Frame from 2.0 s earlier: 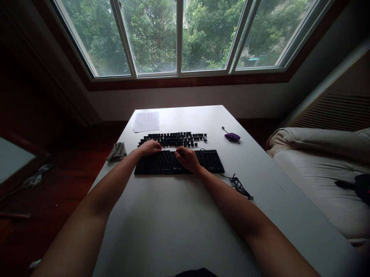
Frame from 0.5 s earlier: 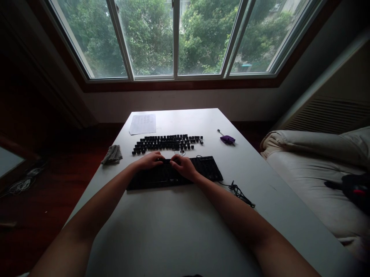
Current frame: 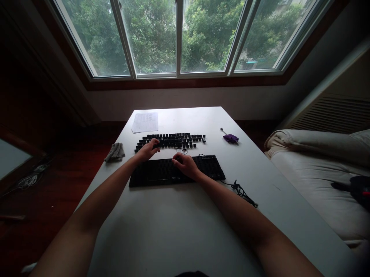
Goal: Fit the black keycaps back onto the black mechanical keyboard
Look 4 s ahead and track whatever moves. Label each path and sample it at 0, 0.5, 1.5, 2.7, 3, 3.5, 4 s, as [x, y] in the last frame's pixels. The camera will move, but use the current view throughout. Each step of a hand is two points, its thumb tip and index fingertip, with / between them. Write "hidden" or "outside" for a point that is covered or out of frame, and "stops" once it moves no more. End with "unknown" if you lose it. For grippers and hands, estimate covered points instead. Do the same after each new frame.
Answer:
black mechanical keyboard: [177, 171] [177, 171] [177, 171] [178, 170] [177, 169] [175, 165] [172, 163]
left hand: [159, 148]/[160, 143] [159, 145]/[157, 140] [160, 151]/[161, 149] [162, 175]/[165, 165] [161, 174]/[164, 163] [162, 169]/[164, 159] [159, 167]/[163, 158]
right hand: [174, 161]/[174, 161] [174, 161]/[174, 161] [174, 161]/[174, 161] [173, 161]/[174, 160] [172, 159]/[172, 159] [176, 150]/[177, 153] [177, 150]/[177, 153]

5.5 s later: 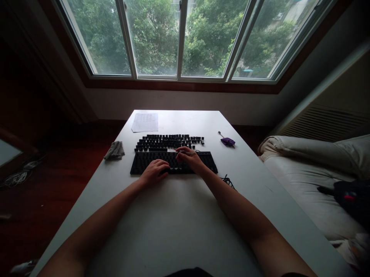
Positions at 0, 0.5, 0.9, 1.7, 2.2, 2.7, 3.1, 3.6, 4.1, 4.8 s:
wire keycap puller: [179, 155] [179, 155] [180, 158] [173, 156] [173, 162] [174, 164] [180, 158] [174, 159] stops
small black keycap: hidden hidden hidden hidden hidden hidden [177, 166] [169, 164] [166, 164] [165, 163]
left hand: [167, 174]/[171, 169] [166, 172]/[168, 161] [164, 174]/[166, 163] [163, 173]/[166, 162] [164, 173]/[166, 162] [164, 173]/[166, 162] [164, 173]/[166, 162] [167, 170]/[168, 163] [165, 167]/[165, 162] [163, 166]/[166, 164]
right hand: [180, 154]/[177, 152] [181, 153]/[177, 153] [176, 159]/[174, 155] [173, 160]/[172, 156] [174, 168]/[171, 166] [172, 166]/[172, 165] [178, 158]/[180, 160] [174, 160]/[175, 160] [174, 158]/[173, 158] [174, 159]/[172, 158]

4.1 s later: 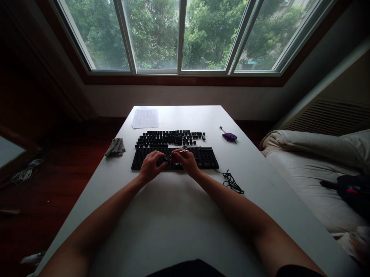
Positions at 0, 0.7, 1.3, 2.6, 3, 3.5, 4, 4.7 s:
small black keycap: [166, 159] [166, 158] [167, 159] [164, 159] [167, 158] [167, 159] [168, 159] [173, 148]
right hand: [175, 154]/[173, 154] [175, 154]/[172, 154] [175, 155]/[173, 155] [177, 155]/[176, 160] [173, 158]/[172, 162] [170, 162]/[169, 160] [169, 163]/[168, 159] [174, 150]/[175, 147]

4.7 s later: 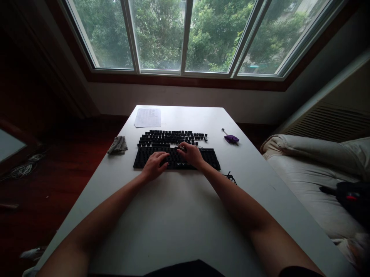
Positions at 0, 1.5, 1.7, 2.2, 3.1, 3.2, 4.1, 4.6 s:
wire keycap puller: [182, 148] [175, 144] [173, 143] [176, 153] [178, 163] [179, 162] [185, 161] [182, 154]
small black keycap: hidden hidden hidden hidden [177, 170] [177, 170] [182, 168] [175, 158]
left hand: [167, 164]/[170, 155] [167, 170]/[168, 164] [167, 171]/[170, 160] [169, 173]/[171, 162] [168, 172]/[171, 162] [169, 173]/[171, 162] [169, 172]/[171, 162] [171, 168]/[171, 161]
right hand: [178, 150]/[179, 147] [172, 145]/[173, 142] [170, 143]/[170, 144] [175, 154]/[176, 156] [179, 168]/[176, 168] [179, 167]/[176, 168] [186, 163]/[183, 163] [180, 158]/[178, 157]

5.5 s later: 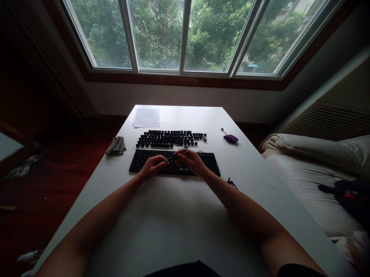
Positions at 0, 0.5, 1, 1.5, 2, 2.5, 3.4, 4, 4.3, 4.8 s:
small black keycap: [168, 161] [168, 162] [169, 162] [167, 160] [166, 159] [165, 158] [163, 156] [162, 155] [162, 155] [164, 158]
left hand: [167, 164]/[168, 164] [168, 165]/[168, 165] [167, 163]/[169, 163] [167, 161]/[166, 158] [167, 162]/[164, 161] [166, 160]/[162, 161] [165, 159]/[162, 160] [163, 155]/[161, 155] [163, 155]/[161, 155] [165, 159]/[163, 159]
right hand: [179, 156]/[176, 155] [179, 155]/[177, 156] [179, 156]/[177, 156] [179, 157]/[177, 156] [179, 158]/[177, 156] [176, 161]/[173, 157] [173, 165]/[170, 158] [173, 164]/[170, 157] [175, 162]/[172, 156] [180, 157]/[175, 155]

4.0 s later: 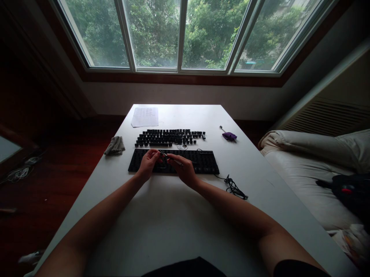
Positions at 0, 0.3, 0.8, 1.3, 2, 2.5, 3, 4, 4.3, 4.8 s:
wire keycap puller: [171, 158] [172, 157] [177, 154] [174, 155] [182, 154] [177, 160] [176, 161] [176, 160] [182, 146] [178, 142]
small black keycap: [160, 153] [160, 153] [162, 157] [163, 158] [165, 156] [169, 159] [170, 160] [170, 158] [176, 145] [173, 142]
left hand: [160, 153]/[159, 154] [161, 154]/[159, 154] [163, 157]/[161, 158] [164, 160]/[163, 159] [165, 161]/[166, 155] [168, 163]/[168, 159] [169, 163]/[169, 161] [166, 159]/[168, 159] [164, 161]/[166, 161] [167, 170]/[167, 156]
right hand: [171, 163]/[167, 156] [173, 161]/[170, 154] [178, 155]/[173, 154] [180, 153]/[175, 153] [180, 156]/[179, 160] [173, 162]/[174, 162] [172, 165]/[172, 161] [173, 162]/[172, 157] [179, 147]/[178, 144] [176, 144]/[176, 141]

